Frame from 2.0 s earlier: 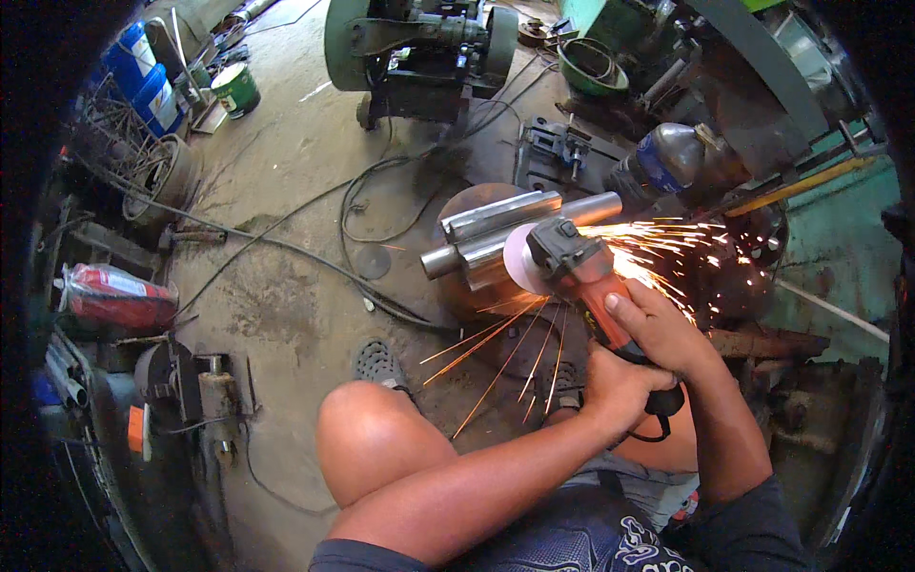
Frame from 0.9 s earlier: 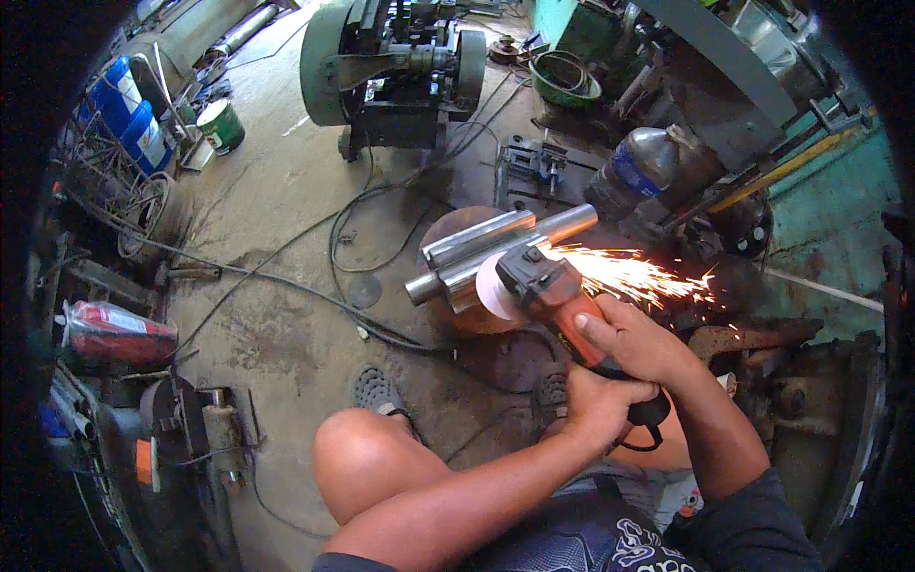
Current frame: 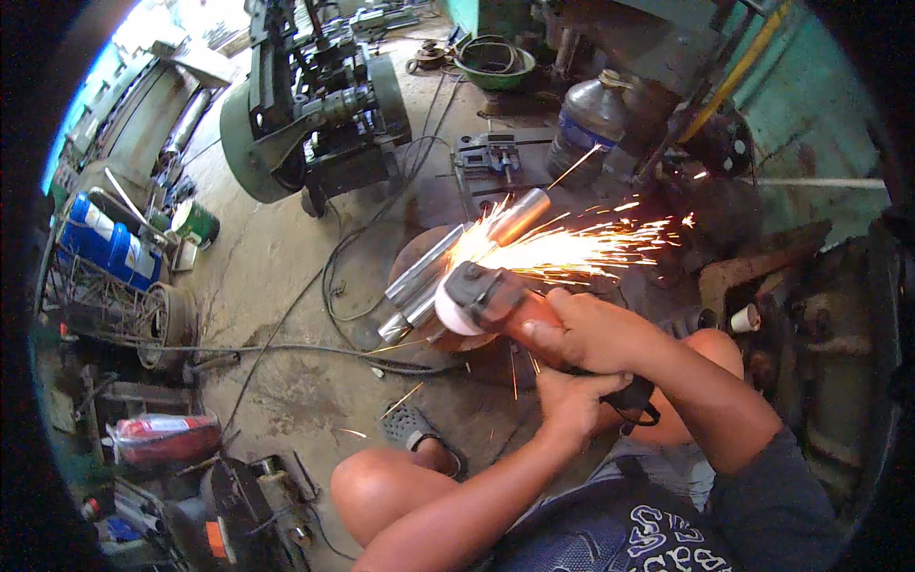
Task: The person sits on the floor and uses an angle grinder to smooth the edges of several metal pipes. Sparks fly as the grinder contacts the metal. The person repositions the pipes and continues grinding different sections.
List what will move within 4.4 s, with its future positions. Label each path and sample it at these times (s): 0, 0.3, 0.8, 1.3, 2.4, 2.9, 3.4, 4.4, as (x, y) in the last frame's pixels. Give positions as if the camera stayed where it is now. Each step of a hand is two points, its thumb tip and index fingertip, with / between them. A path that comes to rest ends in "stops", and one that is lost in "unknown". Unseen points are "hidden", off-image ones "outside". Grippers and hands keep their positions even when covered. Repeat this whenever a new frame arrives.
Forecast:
orange angle grinder: (530, 317) (497, 349) (531, 326) (557, 310) (555, 313) (516, 350) (522, 340) (570, 296)
left hand: (625, 373)/(603, 348) (591, 401)/(575, 371) (617, 387)/(583, 353) (632, 371)/(590, 334) (634, 364)/(586, 329) (611, 392)/(564, 359) (613, 395)/(581, 364) (648, 351)/(614, 319)
right hand: (525, 332)/(556, 324) (490, 364)/(520, 347) (532, 337)/(559, 328) (555, 318)/(576, 310) (550, 321)/(573, 314) (505, 366)/(530, 342) (522, 353)/(549, 337) (572, 302)/(591, 299)

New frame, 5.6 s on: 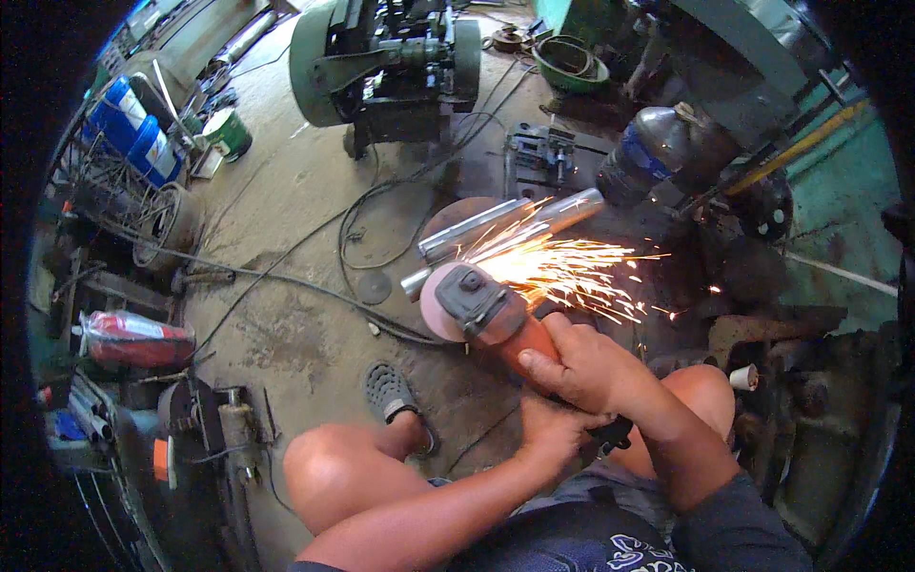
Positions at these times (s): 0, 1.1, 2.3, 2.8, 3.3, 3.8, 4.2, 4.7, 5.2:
orange angle grinder: (526, 343) (603, 304) (560, 333) (599, 312) (612, 302) (594, 312) (557, 328) (547, 333) (597, 304)
left hand: (608, 410)/(569, 362) (660, 377)/(634, 352) (630, 400)/(597, 354) (656, 382)/(635, 358) (657, 373)/(641, 350) (657, 379)/(623, 350) (637, 390)/(601, 352) (625, 397)/(589, 350) (662, 374)/(644, 357)
right hand: (522, 358)/(548, 340) (606, 310)/(619, 311) (549, 348)/(577, 331) (592, 323)/(611, 318) (611, 307)/(624, 308) (590, 325)/(605, 317) (549, 347)/(568, 329) (535, 351)/(559, 328) (595, 315)/(613, 312)

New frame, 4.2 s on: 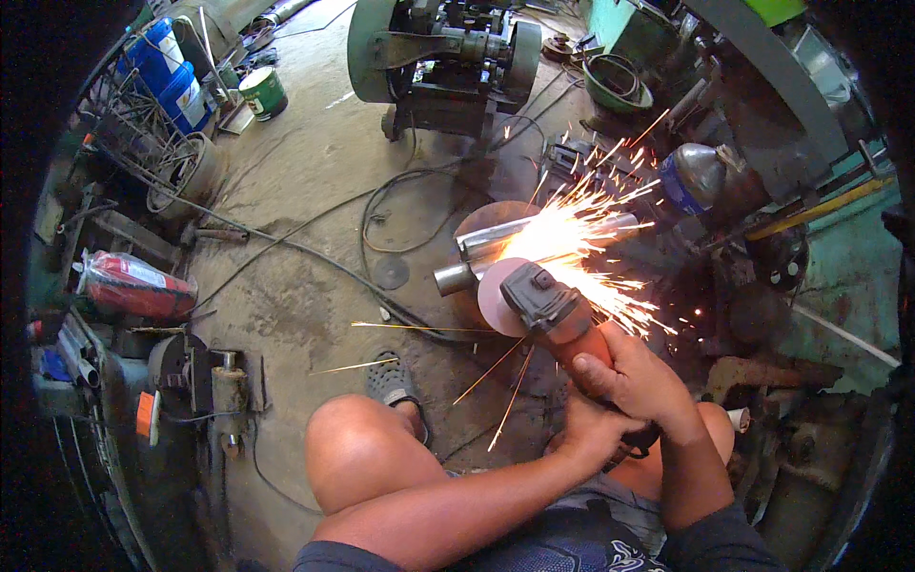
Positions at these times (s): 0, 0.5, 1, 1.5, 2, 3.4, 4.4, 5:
orange angle grinder: (582, 345) (573, 348) (622, 328) (629, 324) (593, 338) (636, 307) (590, 302) (640, 283)
left hand: (646, 416)/(617, 374) (635, 420)/(607, 371) (671, 404)/(656, 385) (668, 403)/(656, 388) (660, 416)/(631, 383) (699, 388)/(684, 382) (687, 380)/(682, 379) (716, 357)/(710, 356)
right hand: (575, 362)/(592, 348) (564, 365)/(584, 345) (622, 338)/(635, 338) (630, 332)/(639, 333) (586, 353)/(599, 342) (636, 312)/(628, 314) (579, 299)/(589, 319) (635, 280)/(629, 299)

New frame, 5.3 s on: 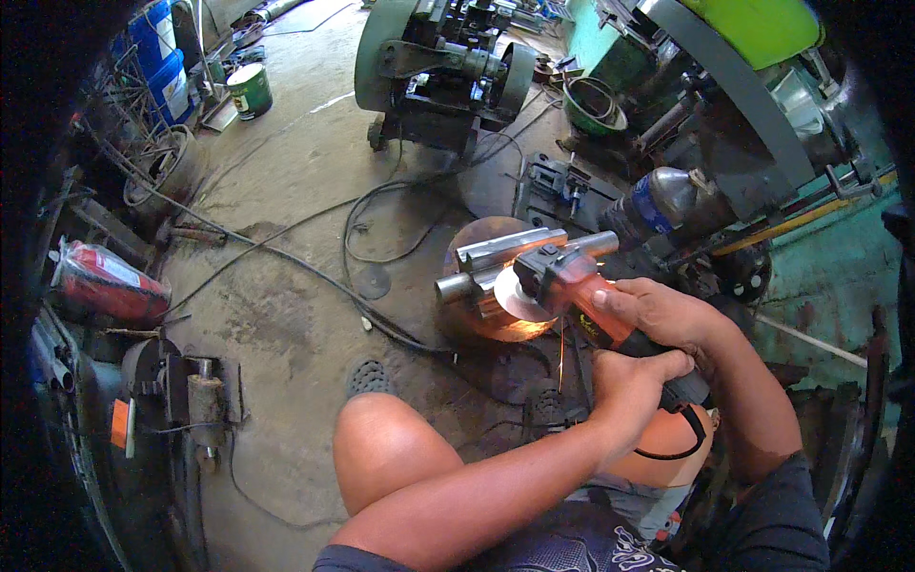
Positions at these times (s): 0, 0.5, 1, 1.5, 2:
orange angle grinder: (595, 297) (578, 312) (631, 299) (621, 302) (566, 322)
left hand: (677, 360)/(673, 359) (668, 377)/(663, 375) (689, 366)/(687, 363) (688, 367)/(685, 364) (651, 390)/(642, 384)
right hand: (593, 295)/(589, 316) (572, 310)/(582, 336) (627, 293)/(618, 307) (615, 304)/(613, 319) (558, 328)/(572, 355)

